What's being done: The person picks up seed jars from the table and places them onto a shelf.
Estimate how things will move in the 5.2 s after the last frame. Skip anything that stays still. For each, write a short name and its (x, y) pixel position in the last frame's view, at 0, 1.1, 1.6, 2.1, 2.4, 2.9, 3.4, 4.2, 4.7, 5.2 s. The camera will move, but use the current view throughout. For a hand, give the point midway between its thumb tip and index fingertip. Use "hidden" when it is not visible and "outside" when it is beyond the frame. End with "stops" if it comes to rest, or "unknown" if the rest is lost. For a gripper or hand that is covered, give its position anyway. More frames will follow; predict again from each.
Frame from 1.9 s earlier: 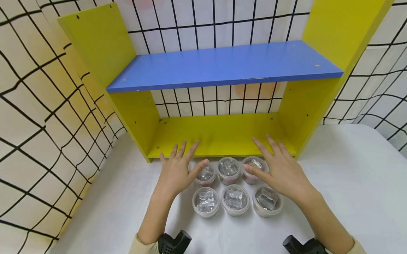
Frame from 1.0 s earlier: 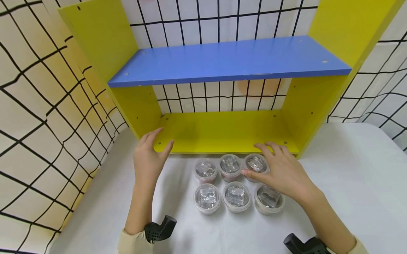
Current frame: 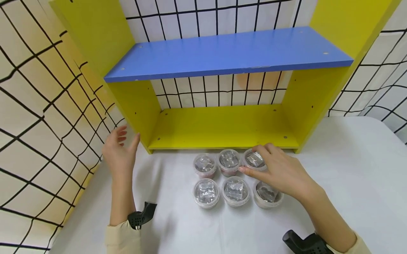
clear seed jar with orange sunflower label: (268, 194) (268, 194) (265, 191) (265, 191) (265, 191) (267, 189) (267, 191) (254, 185) (226, 162) (196, 133)
left hand: (136, 130) (139, 121) stops
right hand: (250, 160) (255, 189) (264, 191) (263, 191) (263, 191) (264, 189) (262, 190) (247, 186) (220, 164) (194, 137)

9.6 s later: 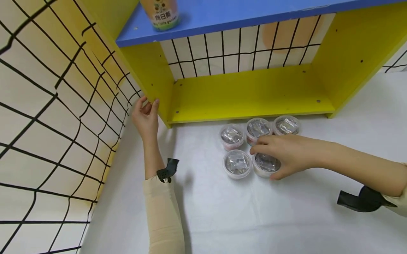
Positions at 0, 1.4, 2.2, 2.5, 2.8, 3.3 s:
clear seed jar with yellow-green label: (266, 163) (273, 156) (273, 150) (274, 148) (279, 136) (285, 91)
right hand: (262, 166) (268, 158) (269, 152) (269, 149) (274, 139) (280, 98)

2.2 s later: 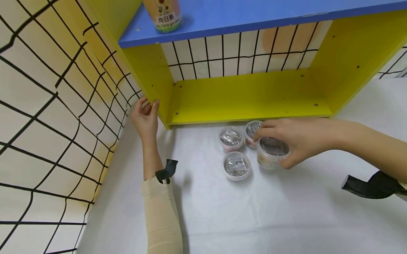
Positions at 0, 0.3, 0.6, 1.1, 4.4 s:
clear seed jar with yellow-green label: (272, 152) (273, 150) (278, 138) (285, 94) (250, 9)
right hand: (268, 154) (268, 151) (274, 141) (280, 100) unknown

